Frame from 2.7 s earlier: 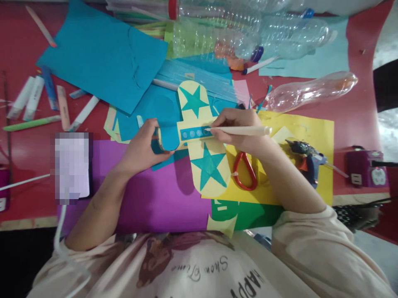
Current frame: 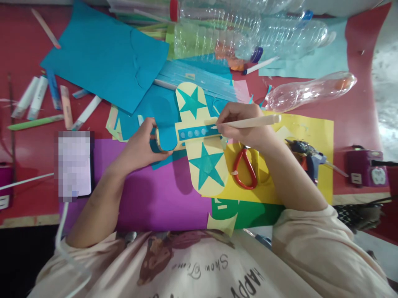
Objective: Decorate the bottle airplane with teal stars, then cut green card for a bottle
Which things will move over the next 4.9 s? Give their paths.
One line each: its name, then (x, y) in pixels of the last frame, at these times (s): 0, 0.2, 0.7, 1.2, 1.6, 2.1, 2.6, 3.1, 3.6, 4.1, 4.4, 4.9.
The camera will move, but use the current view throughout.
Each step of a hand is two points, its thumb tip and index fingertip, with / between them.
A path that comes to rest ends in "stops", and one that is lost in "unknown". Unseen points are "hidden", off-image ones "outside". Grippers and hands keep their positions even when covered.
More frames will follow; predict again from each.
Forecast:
left hand: (173, 152)/(161, 131) (173, 152)/(161, 131) (172, 152)/(161, 131) (172, 151)/(161, 131) (173, 151)/(161, 131) (173, 151)/(160, 132) (172, 151)/(161, 132) (171, 150)/(158, 130) (168, 149)/(153, 132) stops

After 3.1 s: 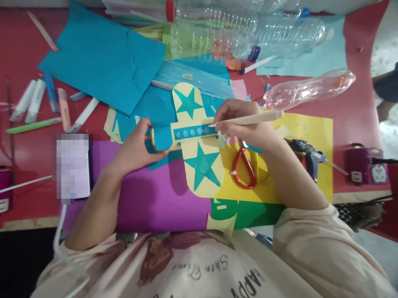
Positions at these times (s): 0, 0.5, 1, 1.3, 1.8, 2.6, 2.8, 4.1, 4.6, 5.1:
bottle airplane with star wings: (193, 132) (190, 132) (190, 133) (190, 133) (190, 132) (190, 131) (190, 131) (197, 124) (224, 122) (224, 123)
cream paint marker: (247, 120) (247, 124) (243, 126) (245, 125) (246, 123) (246, 122) (244, 124) (317, 84) (242, 121) (234, 116)
left hand: (169, 151)/(156, 131) (166, 150)/(151, 133) (166, 150)/(151, 133) (165, 150)/(151, 133) (165, 150)/(151, 134) (165, 149)/(151, 133) (164, 150)/(151, 133) (171, 145)/(158, 124) (195, 145)/(189, 122) (194, 134)/(191, 119)
right hand: (214, 128)/(220, 126) (211, 131)/(222, 128) (211, 135)/(218, 132) (215, 134)/(220, 133) (210, 129)/(220, 128) (213, 129)/(220, 128) (211, 132)/(218, 131) (268, 73)/(274, 85) (205, 123)/(215, 123) (202, 114)/(215, 120)

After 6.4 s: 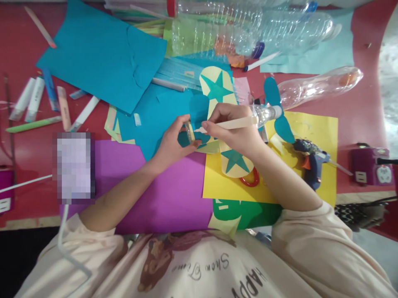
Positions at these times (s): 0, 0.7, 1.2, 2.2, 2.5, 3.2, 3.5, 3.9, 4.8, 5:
cream paint marker: (227, 125) (233, 120) (241, 114) (242, 131) (241, 133) (232, 144) (231, 144) (228, 146) (231, 128) (231, 128)
right hand: (200, 125)/(215, 130) (208, 120)/(222, 127) (214, 115)/(229, 123) (215, 126)/(222, 131) (215, 126)/(222, 132) (211, 136)/(214, 144) (209, 139)/(211, 145) (203, 142)/(207, 146) (204, 126)/(206, 128) (205, 127)/(206, 128)

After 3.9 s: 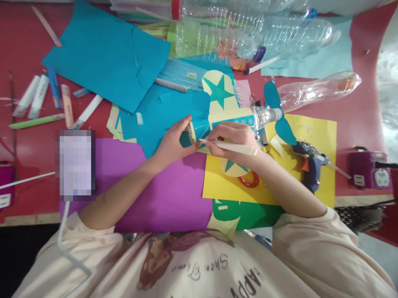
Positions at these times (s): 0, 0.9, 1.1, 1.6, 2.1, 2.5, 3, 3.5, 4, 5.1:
cream paint marker: (228, 147) (232, 129) (232, 129) (232, 134) (229, 142) (235, 128) (235, 129) (242, 129) (245, 128) (226, 136)
right hand: (204, 143)/(208, 146) (206, 127)/(208, 128) (206, 127)/(207, 129) (206, 132)/(208, 138) (206, 143)/(208, 148) (209, 124)/(210, 128) (210, 127)/(209, 132) (216, 132)/(222, 138) (216, 132)/(223, 140) (201, 136)/(199, 136)

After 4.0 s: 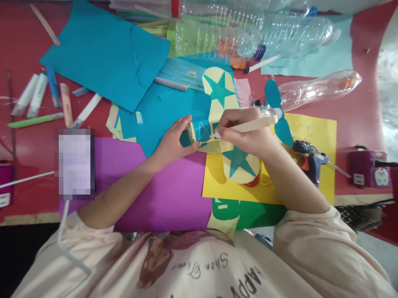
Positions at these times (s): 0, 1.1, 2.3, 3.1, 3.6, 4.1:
cream paint marker: (245, 127) (226, 135) (241, 131) (235, 126) stops
right hand: (216, 131)/(223, 139) (201, 135)/(199, 135) (215, 135)/(220, 141) (209, 124)/(211, 128) (211, 124)/(212, 130) (211, 125)/(214, 131)

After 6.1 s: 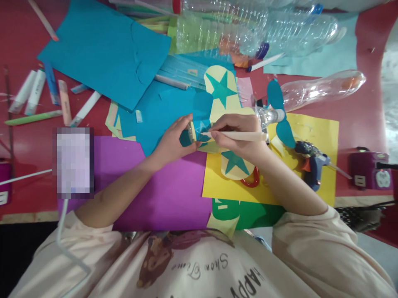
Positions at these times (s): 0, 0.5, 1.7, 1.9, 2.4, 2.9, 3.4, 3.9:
cream paint marker: (235, 136) (236, 133) (237, 134) (239, 131) (239, 133) (241, 132) (246, 127) (242, 130)
right hand: (209, 132)/(211, 139) (211, 128)/(212, 134) (213, 132)/(216, 138) (212, 126)/(216, 133) (213, 129)/(219, 137) (215, 128)/(220, 135) (215, 122)/(220, 129) (213, 126)/(219, 133)

